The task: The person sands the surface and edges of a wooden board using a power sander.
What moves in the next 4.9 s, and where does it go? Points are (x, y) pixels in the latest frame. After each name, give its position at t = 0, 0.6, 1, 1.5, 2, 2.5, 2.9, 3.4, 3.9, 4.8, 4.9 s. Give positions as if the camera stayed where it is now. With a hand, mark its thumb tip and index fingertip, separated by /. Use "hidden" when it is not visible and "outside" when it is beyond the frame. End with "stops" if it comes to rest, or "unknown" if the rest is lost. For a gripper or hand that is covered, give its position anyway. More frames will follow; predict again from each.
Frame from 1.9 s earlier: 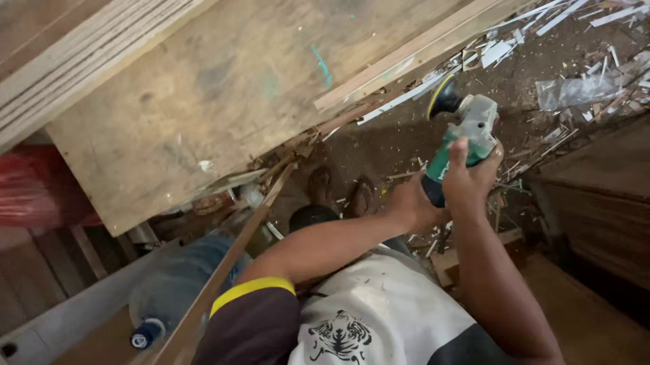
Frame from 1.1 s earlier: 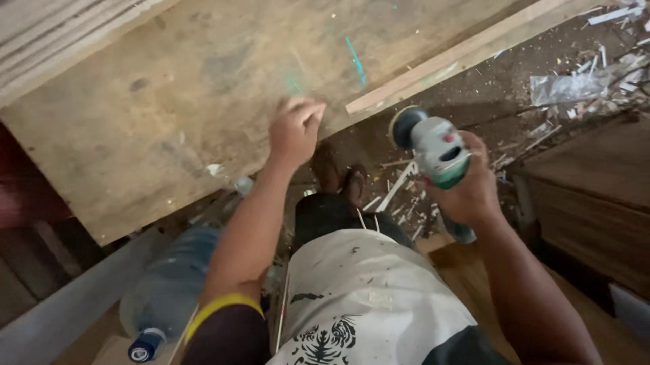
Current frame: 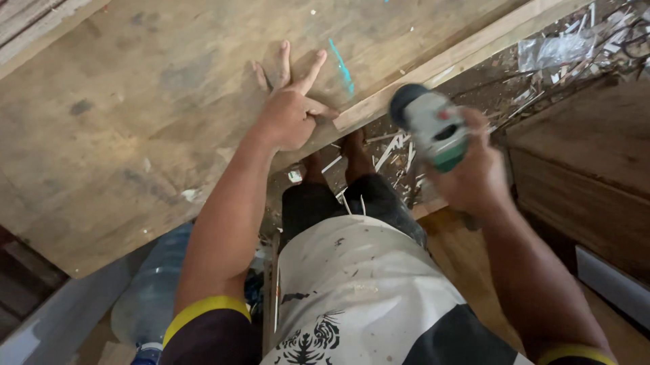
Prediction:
green and silver power sander (angle grinder): (436, 130) (383, 161) (388, 157) (421, 139) (384, 158) (445, 128) (374, 165) (425, 129) (582, 52) (438, 114) (408, 126)
left hand: (307, 117)/(341, 119) (302, 113)/(340, 114) (298, 110)/(337, 115) (298, 114)/(340, 118) (296, 115)/(339, 114) (293, 115)/(337, 119) (299, 111)/(342, 116) (338, 124)/(332, 120) stops
right hand: (425, 165)/(458, 114) (386, 197)/(402, 143) (393, 198)/(405, 138) (411, 174)/(437, 126) (395, 195)/(401, 141) (427, 162)/(468, 112) (386, 203)/(389, 151) (422, 165)/(447, 110) (550, 78)/(621, 30) (432, 155)/(454, 92) (417, 166)/(429, 110)

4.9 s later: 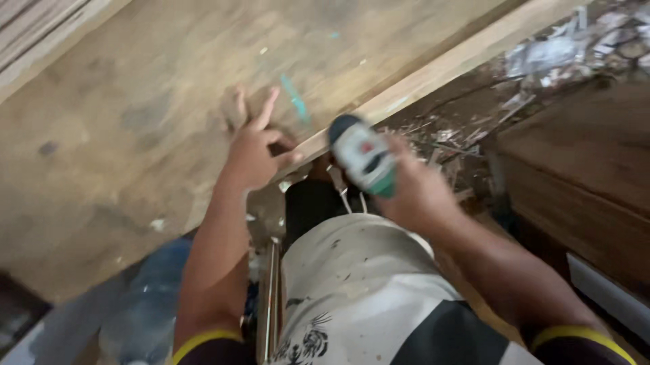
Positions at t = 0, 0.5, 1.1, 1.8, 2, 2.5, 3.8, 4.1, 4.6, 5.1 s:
green and silver power sander (angle grinder): (365, 157) (501, 93) (501, 82) outside outside (596, 24) outside outside outside outside
left hand: (300, 155)/(297, 146) (299, 157)/(294, 148) (359, 102)/(330, 86) (352, 104)/(308, 80) (347, 105)/(310, 78) (351, 102)/(305, 82) (474, 14)/(408, 3) (466, 18)/(405, 5) (473, 9)/(404, 4) (484, 4)/outside
right hand: (374, 196)/(384, 141) (484, 127)/(523, 66) (500, 121)/(527, 64) outside outside (623, 65)/(614, 6) outside outside outside outside

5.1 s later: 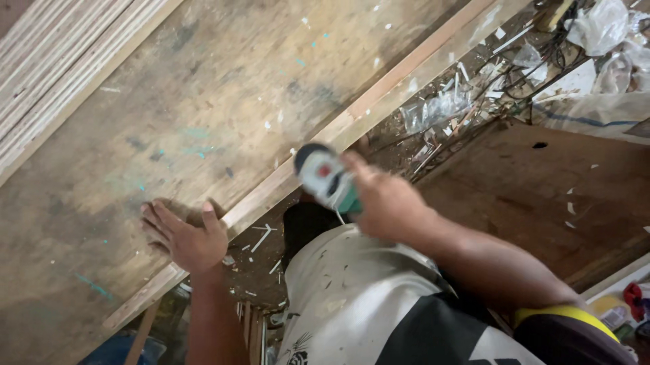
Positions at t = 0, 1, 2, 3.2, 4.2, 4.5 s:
green and silver power sander (angle grinder): (328, 179) (534, 52) (331, 171) (324, 176) (516, 27) (421, 101)
left hand: (208, 202)/(152, 202) (278, 180)/(251, 160) (224, 181)/(187, 176) (218, 181)/(186, 175) (250, 145)/(228, 145) (294, 110)/(249, 111)
right hand: (351, 218)/(343, 157) (512, 92)/(564, 20) (366, 202)/(342, 145) (360, 205)/(336, 148) (515, 65)/(552, 19) (464, 125)/(436, 75)

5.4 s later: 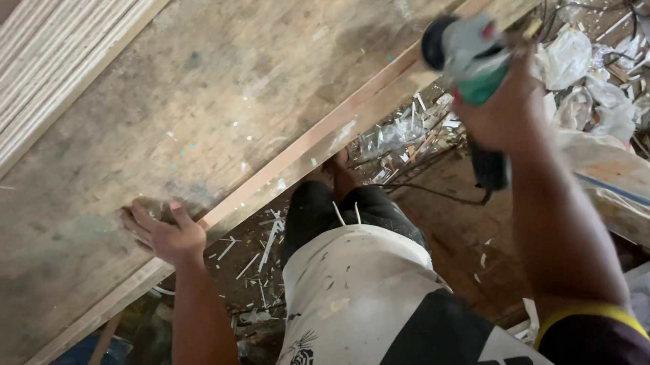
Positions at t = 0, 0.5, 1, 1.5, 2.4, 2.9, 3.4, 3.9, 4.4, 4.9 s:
green and silver power sander (angle grinder): (474, 66) (314, 172) (490, 39) (542, 12) (509, 76) (327, 155) (483, 53) (501, 35) (354, 136) (548, 10)
left hand: (175, 201)/(132, 204) (179, 199)/(133, 201) (167, 198)/(126, 207) (316, 147)/(308, 122) (226, 214)/(204, 197) (218, 152)/(189, 145) (222, 152)/(190, 148) (221, 152)/(190, 143) (226, 147)/(190, 144) (229, 147)/(188, 147)
right hand: (448, 96)/(512, 34) (341, 207)/(327, 148) (486, 83)/(529, 4) (537, 55)/outside (490, 119)/(541, 58) (362, 188)/(339, 129) (476, 101)/(505, 31) (492, 74)/(532, 10) (391, 171)/(367, 114) (530, 58)/outside

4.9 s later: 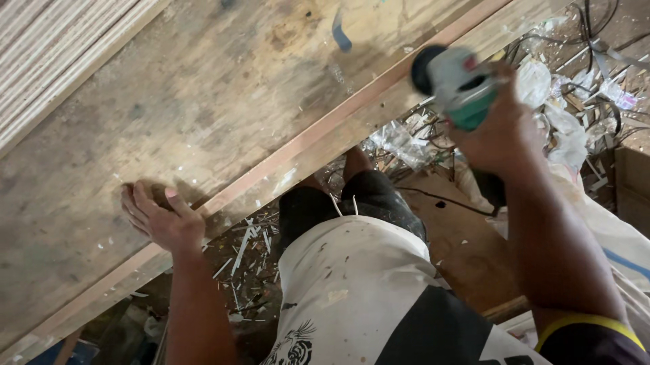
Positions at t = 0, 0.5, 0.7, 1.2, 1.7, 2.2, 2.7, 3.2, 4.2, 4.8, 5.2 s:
green and silver power sander (angle grinder): (462, 89) (345, 145) (314, 169) (495, 80) (337, 174) (344, 159) (514, 67) (422, 107) (486, 81) (324, 172) (452, 91)
left hand: (173, 189)/(136, 184) (173, 186)/(139, 181) (173, 186)/(139, 181) (246, 183)/(238, 164) (236, 205)/(209, 185) (208, 168)/(168, 162) (207, 171)/(170, 163) (209, 169)/(169, 163) (206, 170)/(168, 162) (209, 165)/(169, 160) (207, 171)/(167, 162)
right hand: (448, 128)/(489, 71) (355, 186)/(362, 127) (343, 205)/(331, 147) (467, 114)/(526, 58) (359, 212)/(355, 154) (362, 199)/(362, 137) (493, 101)/(540, 45) (409, 147)/(446, 90) (473, 116)/(514, 59) (355, 211)/(339, 152) (458, 134)/(476, 76)

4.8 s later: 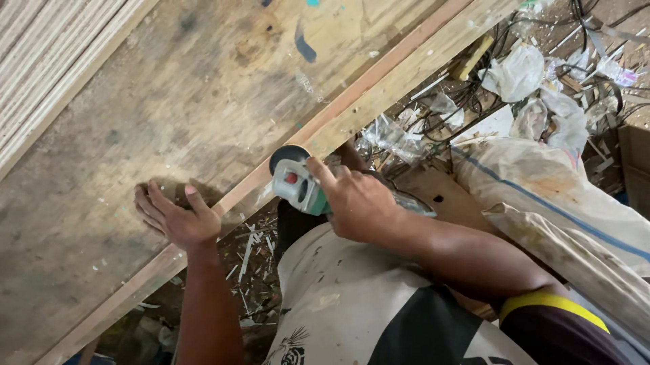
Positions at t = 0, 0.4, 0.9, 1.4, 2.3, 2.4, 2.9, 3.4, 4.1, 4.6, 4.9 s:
green and silver power sander (angle grinder): (299, 184) (416, 94) (408, 98) (275, 194) (508, 63) (471, 87) (314, 183) (363, 135) (552, 1) (373, 127) (302, 184)
left hand: (189, 184)/(150, 182) (186, 190)/(148, 184) (185, 187)/(144, 182) (189, 186)/(149, 182) (277, 169)/(268, 160) (253, 185)/(248, 173) (211, 171)/(169, 172) (206, 173)/(165, 174) (207, 175)/(168, 172) (205, 173)/(169, 175) (196, 182)/(170, 172)
right hand: (334, 219)/(312, 162) (426, 137)/(440, 77) (416, 133)/(434, 72) (309, 222)/(284, 168) (490, 107)/(538, 37) (463, 127)/(500, 60) (344, 213)/(325, 159) (385, 172)/(378, 112) (520, 43)/outside (382, 164)/(393, 103) (334, 214)/(312, 160)

